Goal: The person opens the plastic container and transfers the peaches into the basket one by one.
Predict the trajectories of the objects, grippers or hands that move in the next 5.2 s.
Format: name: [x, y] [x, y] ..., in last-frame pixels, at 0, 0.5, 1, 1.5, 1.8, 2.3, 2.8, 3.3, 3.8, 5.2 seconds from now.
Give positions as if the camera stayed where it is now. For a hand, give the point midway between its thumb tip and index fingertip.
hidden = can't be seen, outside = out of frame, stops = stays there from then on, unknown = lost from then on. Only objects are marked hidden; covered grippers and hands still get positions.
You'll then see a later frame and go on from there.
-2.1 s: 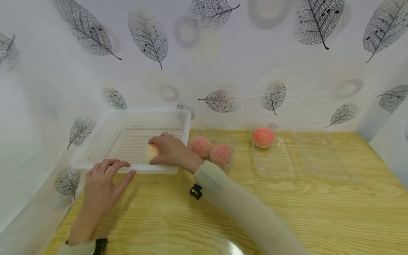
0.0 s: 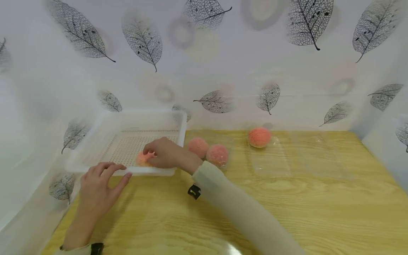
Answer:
right hand: [144, 158] [156, 158] [177, 153] [188, 151] [197, 149] [211, 145] [226, 139] [241, 137] [253, 135] [253, 136]

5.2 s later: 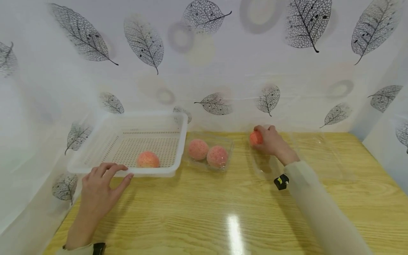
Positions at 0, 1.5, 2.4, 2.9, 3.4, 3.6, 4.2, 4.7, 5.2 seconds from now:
red-orange peach: [258, 139] [261, 136] [262, 138] [259, 137] [256, 137] [254, 138] [246, 141] [237, 142] [230, 144]
right hand: [254, 137] [258, 136] [259, 138] [257, 137] [253, 138] [251, 138] [243, 142] [235, 144] [228, 144]

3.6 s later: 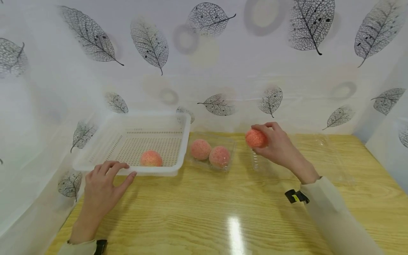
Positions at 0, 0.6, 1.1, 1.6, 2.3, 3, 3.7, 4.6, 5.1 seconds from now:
red-orange peach: [256, 138] [249, 141] [241, 143] [234, 144] [225, 144] [214, 145] [207, 145] [198, 148] [192, 148]
right hand: [254, 139] [246, 143] [237, 144] [231, 145] [220, 146] [209, 146] [202, 148] [193, 150] [188, 149]

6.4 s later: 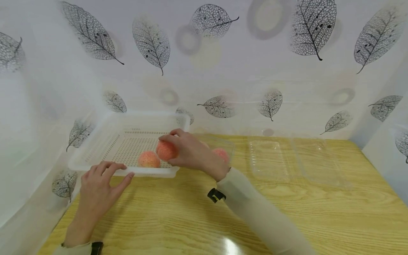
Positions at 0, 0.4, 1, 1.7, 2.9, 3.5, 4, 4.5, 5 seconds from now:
red-orange peach: [167, 149] [164, 151] [164, 156] [161, 160] [161, 161] stops
right hand: [164, 151] [160, 153] [160, 157] [156, 160] [160, 156] [168, 157] [200, 155] [237, 159] [255, 159]

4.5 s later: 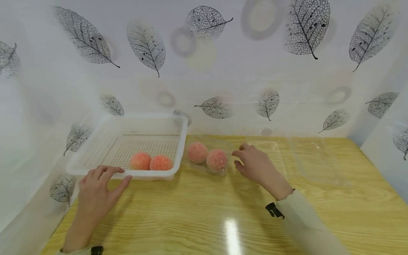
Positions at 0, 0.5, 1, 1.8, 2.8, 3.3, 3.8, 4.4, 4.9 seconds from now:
open clear plastic clamshell container: [292, 160] [298, 160] [310, 161] stops
closed clear plastic container with two peaches: [208, 156] [208, 156] [208, 156] [208, 156] [212, 157] [222, 161] [225, 163] stops
left hand: [125, 178] [125, 177] [126, 176] [125, 176] [126, 175] [126, 177] [125, 177] [126, 175] [152, 179]
right hand: [234, 159] [253, 159] [266, 158] [228, 158] [226, 165] [240, 169] [244, 171] [245, 170] [233, 171]

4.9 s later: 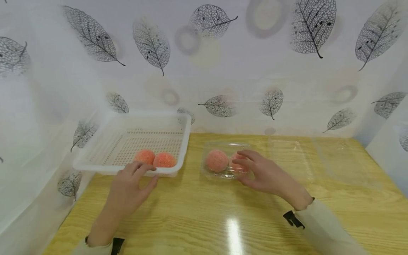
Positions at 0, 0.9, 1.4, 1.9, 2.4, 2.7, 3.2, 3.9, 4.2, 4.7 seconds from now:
left hand: [156, 176] [204, 182] [206, 178] [208, 178] [208, 177] [209, 176] [209, 176] [208, 176] [209, 180] [219, 185]
right hand: [236, 170] [221, 168] [223, 172] [224, 174] [225, 175] [225, 175] [225, 174] [226, 171] [247, 173] [257, 180]

